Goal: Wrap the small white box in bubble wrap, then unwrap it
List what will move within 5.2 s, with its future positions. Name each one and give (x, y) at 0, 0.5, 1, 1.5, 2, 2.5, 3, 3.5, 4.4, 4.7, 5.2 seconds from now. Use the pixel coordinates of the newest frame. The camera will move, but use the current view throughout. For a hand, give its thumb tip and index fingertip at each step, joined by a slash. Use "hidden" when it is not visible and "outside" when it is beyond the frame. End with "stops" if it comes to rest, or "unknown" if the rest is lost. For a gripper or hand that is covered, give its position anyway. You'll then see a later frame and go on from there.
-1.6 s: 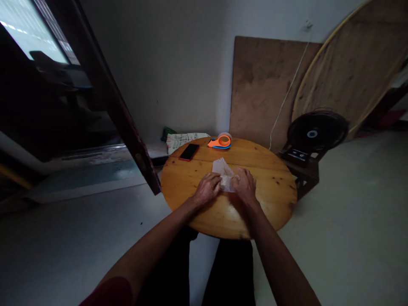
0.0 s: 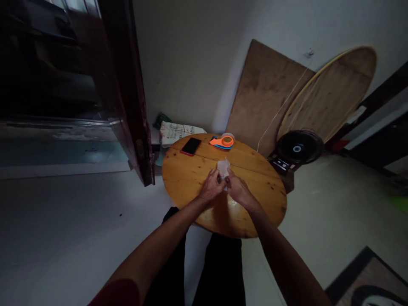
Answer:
clear bubble wrap sheet: (224, 173) (224, 171) (225, 174) (226, 174) (227, 175) (225, 174) (225, 173) (225, 172) (229, 175) (226, 178) (227, 184)
left hand: (225, 180)/(223, 178) (224, 181)/(223, 180) (223, 184)/(224, 181) (223, 184)/(225, 181) (225, 186)/(229, 179) (225, 186)/(231, 178) (225, 186)/(231, 179) (225, 186)/(230, 180) (225, 185)/(228, 178) (224, 184)/(221, 166) (222, 185)/(224, 181)
right hand: (227, 183)/(224, 171) (226, 183)/(223, 169) (234, 176)/(228, 168) (230, 176)/(226, 176) (230, 176)/(225, 178) (231, 173)/(228, 172) (229, 167)/(229, 170) (225, 168)/(226, 170) (230, 176)/(228, 174) (231, 180)/(228, 177) (234, 189)/(228, 182)

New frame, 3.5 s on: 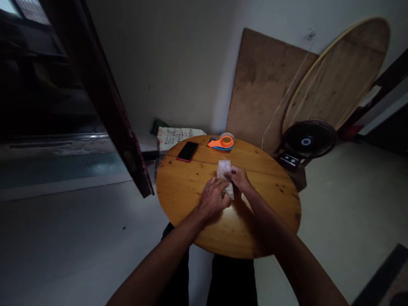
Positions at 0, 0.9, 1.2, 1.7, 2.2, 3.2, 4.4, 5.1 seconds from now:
clear bubble wrap sheet: (225, 178) (229, 181) (227, 185) (228, 192) stops
left hand: (226, 195)/(232, 187) (226, 194)/(228, 185) (225, 192)/(220, 172) (223, 194)/(224, 189) (221, 194)/(225, 190) (224, 196)/(226, 191) (226, 187)/(221, 188) (229, 197)/(227, 189)
right hand: (225, 173)/(227, 175) (231, 183)/(229, 180) (232, 187)/(228, 184) (236, 198)/(229, 190) (235, 201)/(227, 191) (235, 199)/(227, 192) (227, 201)/(226, 188) (228, 200)/(227, 189)

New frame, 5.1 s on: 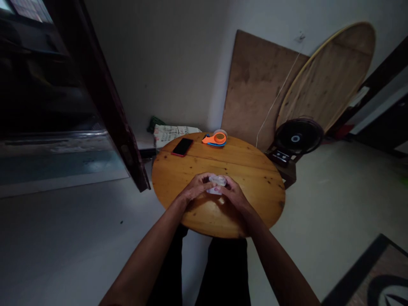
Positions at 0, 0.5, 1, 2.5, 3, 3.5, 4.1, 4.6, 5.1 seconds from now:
left hand: (218, 185)/(217, 179) (218, 183)/(217, 179) (217, 181)/(218, 180) (212, 173)/(214, 172) (215, 176)/(212, 167) stops
right hand: (218, 188)/(217, 179) (220, 187)/(216, 179) (219, 184)/(216, 178) (219, 184)/(214, 178) (218, 186)/(218, 176) (219, 185)/(217, 180) (220, 185)/(218, 180) (225, 183)/(223, 175) (224, 170)/(223, 164)

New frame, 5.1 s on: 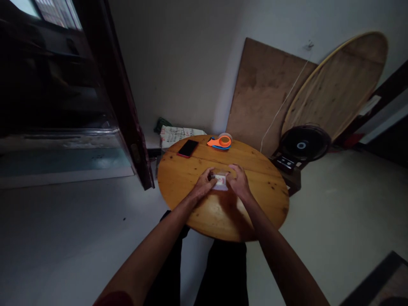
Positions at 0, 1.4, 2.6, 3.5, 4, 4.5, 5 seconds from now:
left hand: (217, 180)/(216, 168) (215, 182)/(222, 176) (216, 182)/(221, 180) (214, 181)/(220, 178) (202, 172)/(204, 167) (204, 171)/(204, 170) (206, 173)/(206, 171)
right hand: (228, 174)/(228, 167) (222, 185)/(220, 180) (222, 185)/(222, 176) (220, 185)/(221, 178) (246, 178)/(241, 176) (245, 178)/(239, 177) (244, 177)/(237, 178)

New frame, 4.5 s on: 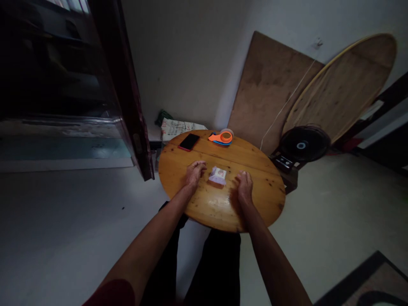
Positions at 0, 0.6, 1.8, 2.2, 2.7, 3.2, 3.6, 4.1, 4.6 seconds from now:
clear bubble wrap sheet: (218, 176) (218, 176) (219, 176) (219, 176) (220, 176) (220, 176) (220, 176) (226, 174) (225, 173)
left hand: (205, 165)/(205, 164) (206, 167)/(207, 165) (215, 173)/(213, 163) (215, 173)/(213, 163) (216, 173)/(214, 165) (218, 173)/(216, 166) (218, 174)/(215, 166) (222, 183)/(224, 169) (223, 185)/(223, 173)

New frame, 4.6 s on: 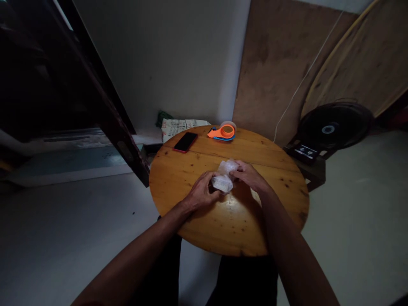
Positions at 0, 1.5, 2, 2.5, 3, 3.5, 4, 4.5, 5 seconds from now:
clear bubble wrap sheet: (224, 177) (228, 174) (226, 173) (225, 172) (224, 172) (223, 173) (223, 173) (223, 174) (220, 184)
left hand: (221, 192)/(221, 178) (220, 190)/(222, 180) (209, 177)/(207, 179) (202, 177)/(205, 166) (208, 183)/(211, 169) (209, 187)/(217, 166) (213, 187)/(220, 168) (212, 181)/(212, 181) (210, 229)/(211, 232)
right hand: (229, 172)/(228, 164) (236, 168)/(238, 174) (241, 172)/(240, 174) (244, 173)/(242, 175) (245, 172)/(241, 174) (237, 170)/(231, 170) (241, 171)/(237, 171) (238, 172)/(232, 172) (235, 171)/(233, 172)

